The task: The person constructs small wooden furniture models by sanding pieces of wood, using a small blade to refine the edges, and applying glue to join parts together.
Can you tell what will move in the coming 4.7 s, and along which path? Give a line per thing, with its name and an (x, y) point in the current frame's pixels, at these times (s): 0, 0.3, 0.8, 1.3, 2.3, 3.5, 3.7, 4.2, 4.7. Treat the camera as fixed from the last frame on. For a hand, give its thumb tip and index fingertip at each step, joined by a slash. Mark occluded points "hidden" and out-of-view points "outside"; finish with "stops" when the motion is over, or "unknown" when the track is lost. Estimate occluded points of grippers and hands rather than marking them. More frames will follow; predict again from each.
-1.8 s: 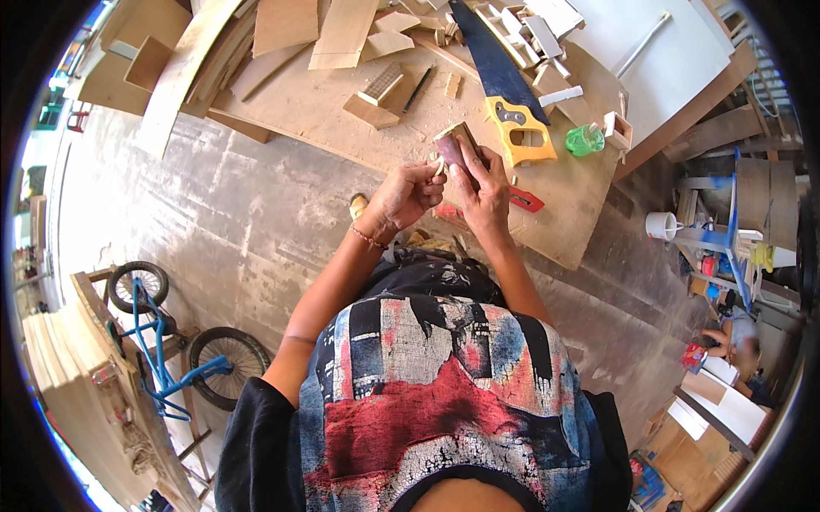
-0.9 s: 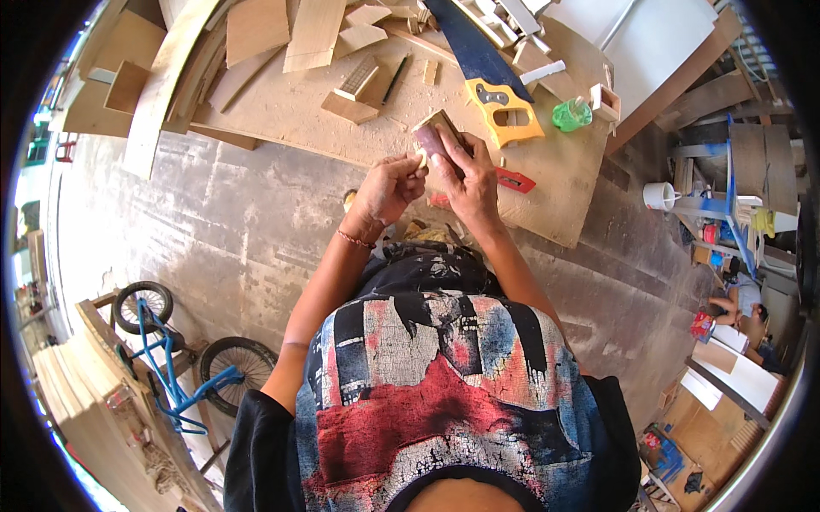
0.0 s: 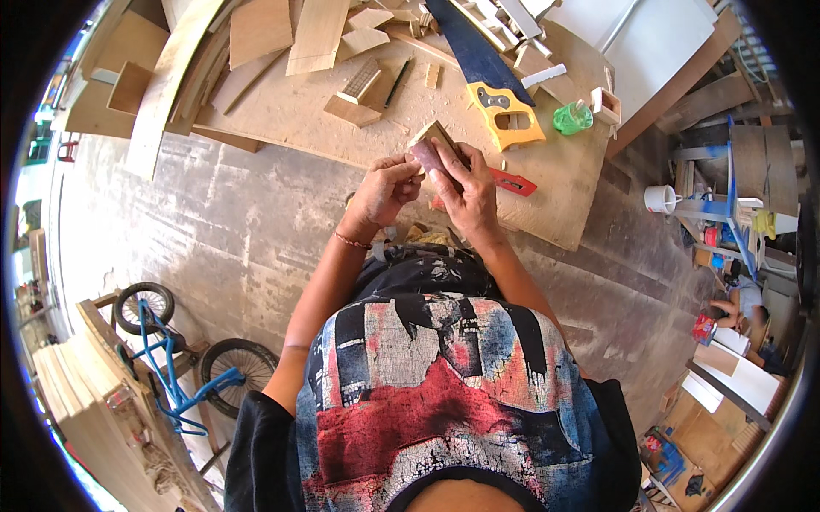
sandpaper-wrapped sanding block: (436, 150) (436, 151) (441, 145) (445, 140) (438, 152) (457, 142) (446, 145) stops
left hand: (418, 162)/(418, 168) (419, 161)/(416, 170) (423, 163)/(418, 174) (423, 163)/(426, 170) (418, 167)/(419, 172) (432, 170)/(430, 180) (427, 161)/(433, 171) (418, 156)/(424, 164) (425, 161)/(428, 166)
right hand: (433, 172)/(436, 142) (433, 173)/(435, 142) (437, 170)/(438, 139) (438, 164)/(441, 132) (432, 174)/(437, 142) (452, 155)/(460, 128) (441, 166)/(450, 136) (443, 168)/(451, 140) (454, 157)/(454, 132)

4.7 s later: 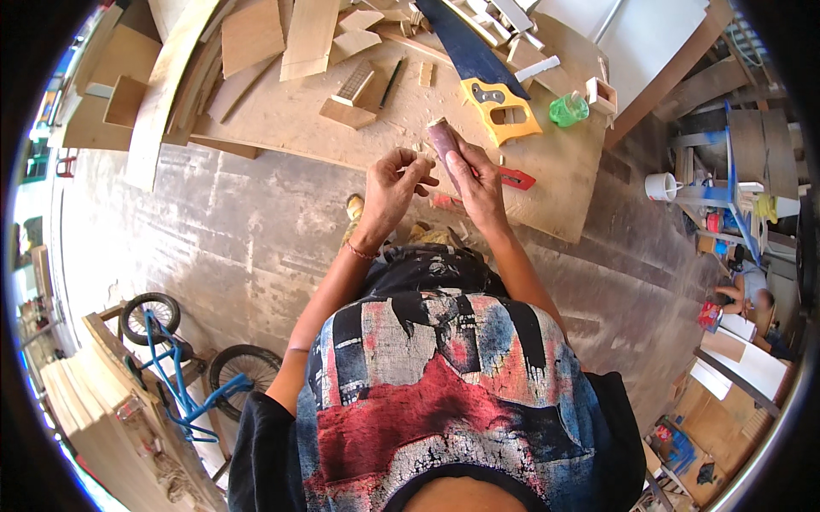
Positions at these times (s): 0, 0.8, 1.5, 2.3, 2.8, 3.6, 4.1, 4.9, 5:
sandpaper-wrapped sanding block: (443, 143) (425, 140) (435, 160) (434, 162) (436, 147) (434, 150) (438, 146) (442, 144) (435, 151)
tiny thin wood piece: (420, 154) (415, 154) (411, 155) (402, 156) (412, 156) (405, 156) (415, 162) stops
left hand: (423, 160)/(427, 165) (420, 162)/(422, 165) (411, 157)/(412, 169) (401, 153)/(404, 165) (402, 150)/(413, 151) (401, 145)/(406, 152) (408, 155)/(412, 161) stops
right hand: (451, 154)/(450, 130) (430, 160)/(432, 133) (441, 169)/(439, 145) (435, 173)/(435, 150) (427, 169)/(434, 139) stops

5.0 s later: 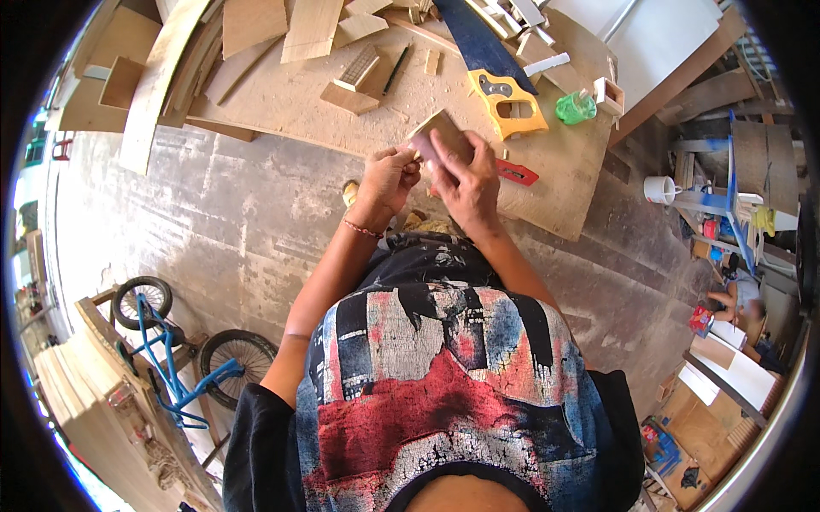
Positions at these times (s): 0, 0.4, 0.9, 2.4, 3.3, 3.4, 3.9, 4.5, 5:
sandpaper-wrapped sanding block: (439, 141) (444, 137) (464, 129) (470, 111) (485, 107) (472, 115) (488, 102) (481, 104) (466, 115)
tiny thin wood piece: (416, 156) (420, 152) (432, 147) (448, 96) hidden hidden hidden hidden (449, 96)
left hand: (413, 146)/(417, 150) (416, 144)/(418, 150) (421, 139)/(423, 147) (454, 102)/(453, 110) (464, 109)/(464, 113) (460, 105)/(460, 108) (464, 112)/(465, 117) (456, 102)/(458, 108) (451, 94)/(453, 100)
right hand: (434, 163)/(436, 132) (434, 161)/(439, 129) (449, 148)/(459, 120) (472, 124)/(482, 102) (479, 120)/(496, 100) (470, 126)/(485, 107) (480, 120)/(496, 98) (479, 121)/(484, 103) (466, 126)/(476, 110)

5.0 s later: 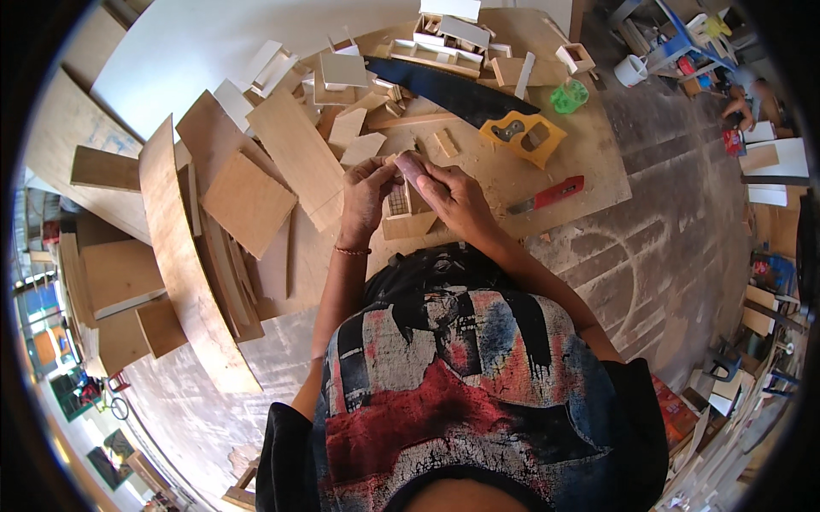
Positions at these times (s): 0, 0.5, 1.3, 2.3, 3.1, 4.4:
sandpaper-wrapped sanding block: (414, 169) (412, 149) (417, 157) (407, 156) (399, 145) (409, 146)
tiny thin wood piece: (395, 164) (401, 162) (405, 167) hidden (409, 171) (412, 173)
right hand: (419, 178)/(419, 158) (415, 167)/(414, 145) (425, 167)/(422, 150) (417, 170)/(418, 141) (411, 163)/(411, 138) (423, 158)/(422, 136)

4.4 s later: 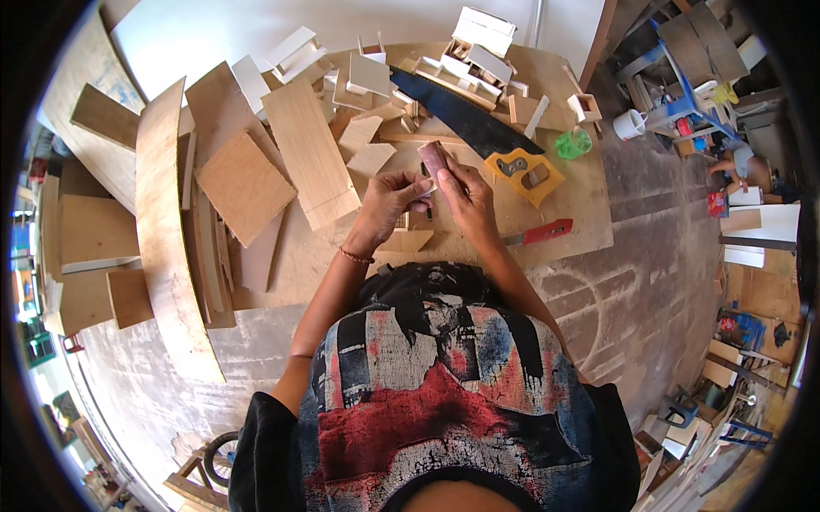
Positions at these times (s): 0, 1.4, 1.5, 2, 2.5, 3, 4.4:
sandpaper-wrapped sanding block: (437, 163) (441, 176) (467, 177) (490, 193) stops
tiny thin wood piece: (428, 187) (381, 166) (375, 178) (394, 182) (433, 194) (430, 190) (444, 173)
miniature wooden model with grid panel: (405, 220) (405, 220) (405, 220) (405, 220) (406, 211) (407, 201) (449, 196)
left hand: (427, 181)/(428, 186) (380, 165)/(384, 170) (376, 173)/(378, 179) (389, 184)/(391, 184) (409, 199)/(386, 188) (414, 198)/(402, 187) (448, 197)/(438, 159)
right hand: (442, 175)/(443, 153) (439, 188)/(448, 169) (458, 186)/(476, 163) (429, 187)/(433, 181) (434, 192)/(434, 194) (432, 192)/(429, 188) (457, 182)/(450, 166)

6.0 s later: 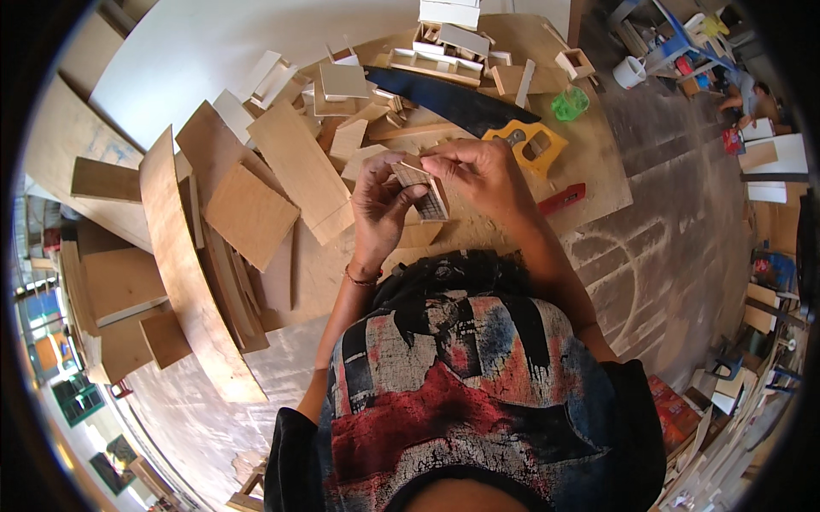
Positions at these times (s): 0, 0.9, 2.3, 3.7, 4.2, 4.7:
tiny thin wood piece: (414, 166) (420, 183) (434, 161) stops
left hand: (424, 190)/(403, 155) (421, 202)/(403, 163) (430, 187)/(419, 148) stops
right hand: (428, 166)/(430, 160) (434, 202)/(436, 174) (445, 166)/(439, 157) (445, 162)/(434, 154) (444, 176)/(435, 157) (447, 180)/(439, 159)

